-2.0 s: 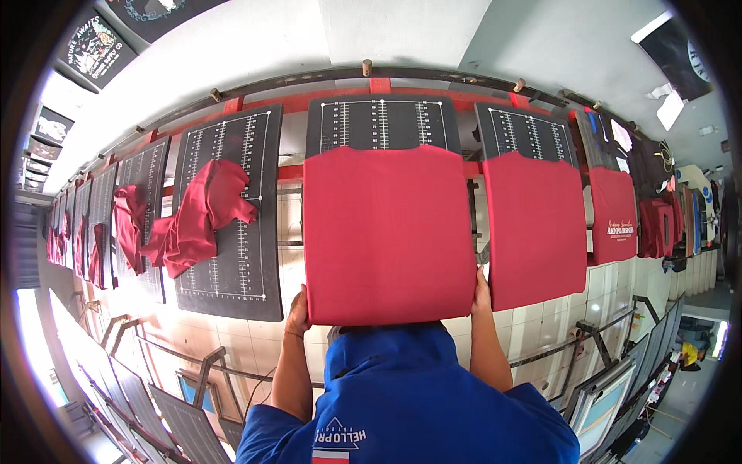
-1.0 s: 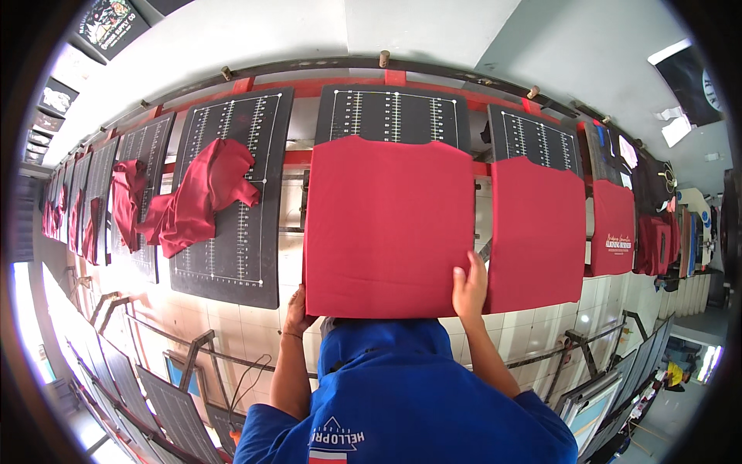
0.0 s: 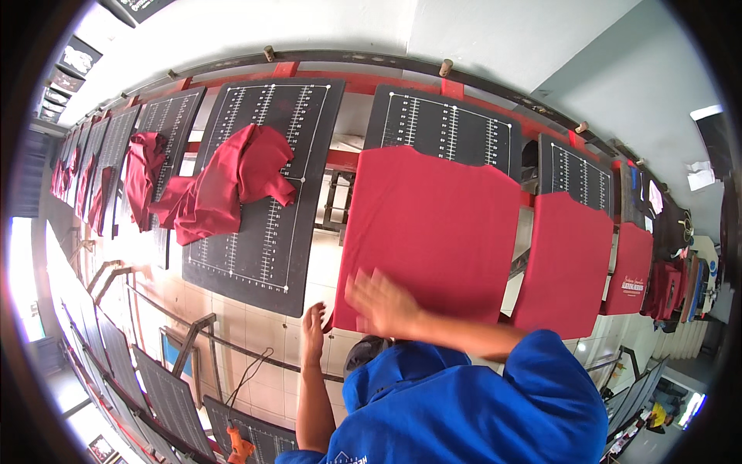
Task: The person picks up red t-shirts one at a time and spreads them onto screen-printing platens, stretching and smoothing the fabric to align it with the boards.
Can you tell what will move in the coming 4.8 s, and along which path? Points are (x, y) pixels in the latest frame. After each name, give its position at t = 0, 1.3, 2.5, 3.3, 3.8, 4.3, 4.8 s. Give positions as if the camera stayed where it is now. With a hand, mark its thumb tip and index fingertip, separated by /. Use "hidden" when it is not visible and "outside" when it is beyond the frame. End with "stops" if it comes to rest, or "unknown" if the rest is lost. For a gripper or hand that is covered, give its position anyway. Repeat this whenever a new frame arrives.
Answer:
red t-shirt: (429, 238) (431, 246) (436, 251) stops
red t-shirt: (226, 183) (226, 183) (211, 187) (109, 203) (101, 235) (101, 216) (126, 180)
left hand: (314, 309)/(322, 306) (466, 252)/(461, 217) (180, 225)/(181, 219) unknown
right hand: (366, 315)/(359, 282) (472, 260)/(476, 228) (216, 207)/(212, 197) (99, 212)/(84, 170) (46, 188)/(50, 178) (44, 204)/(55, 191) (58, 205)/(63, 201)

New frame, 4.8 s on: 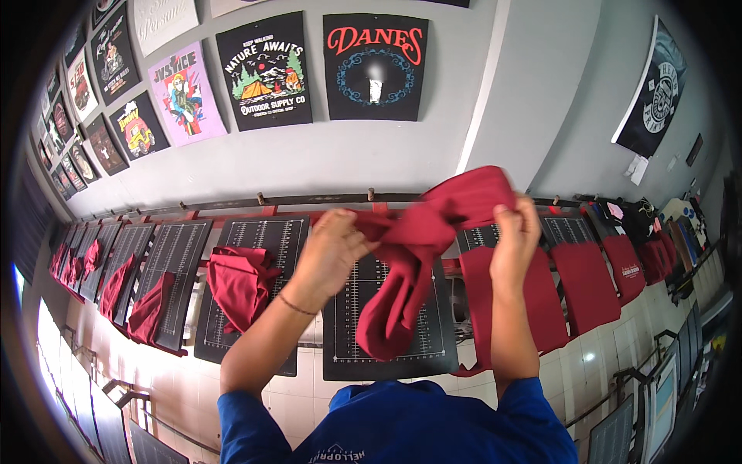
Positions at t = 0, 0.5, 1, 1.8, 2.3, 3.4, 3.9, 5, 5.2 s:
red t-shirt: (417, 238) (415, 183) (403, 206) (387, 302) (387, 307) (389, 331) (387, 311) (384, 295) (384, 294)
left hand: (348, 214)/(351, 215) (268, 96)/(244, 93) (271, 108)/(278, 96) (318, 399)/(315, 399) (307, 385)/(309, 393) (320, 410)/(317, 411) (350, 288)/(346, 277) (351, 260)/(343, 262) (352, 257)/(343, 258)
right hand: (495, 205)/(498, 205) (620, 155)/(617, 146) (535, 149)/(536, 140) (476, 354)/(472, 347) (464, 359)/(463, 365) (470, 392)/(471, 392) (434, 288)/(439, 271) (421, 258)/(426, 258) (421, 254)/(425, 254)

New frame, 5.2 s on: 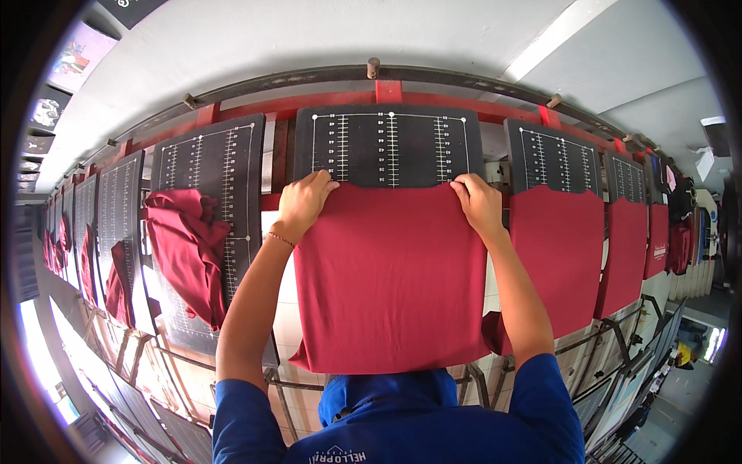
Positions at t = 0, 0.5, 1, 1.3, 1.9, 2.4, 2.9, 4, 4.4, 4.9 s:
red t-shirt: (391, 277) (390, 272) (391, 277) (391, 289) (393, 291) (393, 295) (384, 292) (402, 303) (410, 301) (393, 315)
left hand: (337, 183)/(322, 186) (336, 178)/(321, 180) (353, 217)/(344, 184) (292, 247)/(299, 238) (293, 316)/(310, 315) (296, 316)/(312, 316) (295, 335)/(311, 340) (362, 320)/(339, 294) (424, 261)/(406, 228) (349, 334)/(332, 311)
right hand: (454, 182)/(460, 183) (451, 177)/(458, 178) (431, 212)/(445, 181) (494, 240)/(487, 230) (481, 323)/(470, 319) (477, 308)/(487, 297) (374, 291)/(369, 256) (409, 202)/(425, 166) (444, 288)/(440, 251) (426, 276)/(436, 239)

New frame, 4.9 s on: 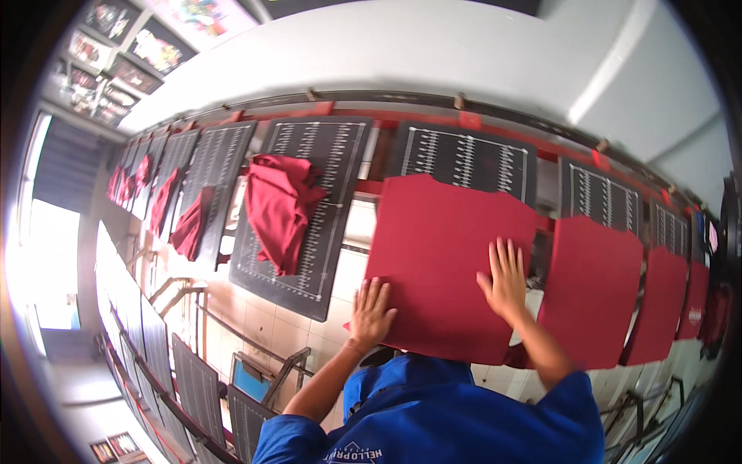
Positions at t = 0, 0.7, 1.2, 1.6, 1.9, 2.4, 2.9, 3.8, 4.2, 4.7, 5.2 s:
red t-shirt: (278, 209) (280, 195) (204, 180) (101, 188) (168, 158) (196, 220) (316, 230) (333, 256) (290, 241) (291, 240) (293, 228)
left hand: (397, 311)/(390, 287) (288, 209)/(288, 205) (233, 192)/(234, 187) (128, 156)/(130, 154) (122, 93)/(126, 89) (144, 246)/(147, 243) (236, 290)/(237, 285) (248, 302)/(249, 307) (262, 211)/(264, 200) (280, 176)/(278, 176) (286, 160)/(280, 160)
right hand: (477, 273)/(491, 243) (295, 211)/(286, 188) (139, 142)/(133, 136) unknown

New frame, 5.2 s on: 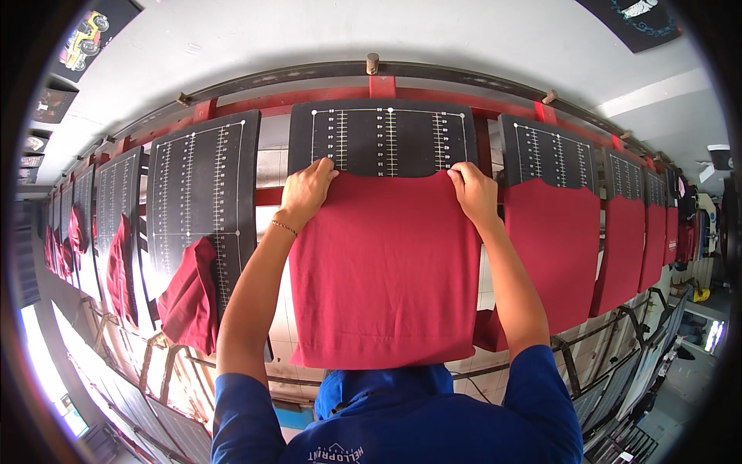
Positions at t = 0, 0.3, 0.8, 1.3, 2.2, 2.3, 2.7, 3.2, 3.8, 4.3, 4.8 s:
left hand: (336, 172)/(325, 174) (336, 172)/(327, 173) (290, 205)/(274, 184) (289, 317)/(304, 319) (293, 321)/(298, 323) (287, 292)/(295, 290) (279, 193)/(281, 193) (436, 175)/(435, 169) (387, 192)/(382, 173) (287, 303)/(304, 304) (285, 306)/(299, 302)
right hand: (451, 170)/(456, 171) (449, 170)/(456, 171) (495, 195)/(509, 181) (485, 302)/(472, 296) (483, 318)/(487, 318) (485, 280)/(477, 280) (484, 189)/(476, 190) (496, 191)/(496, 192) (489, 208)/(498, 199) (478, 312)/(464, 305) (478, 316)/(464, 311)

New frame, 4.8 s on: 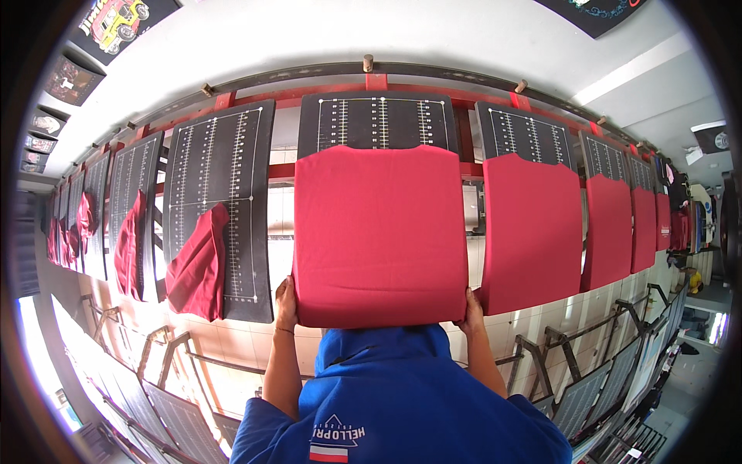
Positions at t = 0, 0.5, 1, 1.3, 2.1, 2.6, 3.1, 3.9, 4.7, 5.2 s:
red t-shirt: (198, 267) (198, 267) (198, 267) (198, 267) (198, 267) (198, 267) (198, 267) (205, 270) (183, 278) (184, 279)
left hand: (287, 276)/(301, 275) (293, 276)/(308, 277) (295, 279)/(310, 279) (295, 304)/(309, 310) (365, 303)/(342, 280) (386, 198)/(361, 173) (358, 286)/(346, 259) (174, 294)/(168, 283) (226, 282)/(226, 273) (239, 282)/(240, 278)
right hand: (470, 288)/(457, 285) (469, 284)/(462, 282) (381, 191)/(388, 161) (363, 269)/(348, 240) (346, 170)/(355, 137) (418, 272)/(407, 243) (421, 258)/(431, 225) (237, 266)/(254, 259) (169, 256)/(181, 254) (166, 269)/(172, 258)

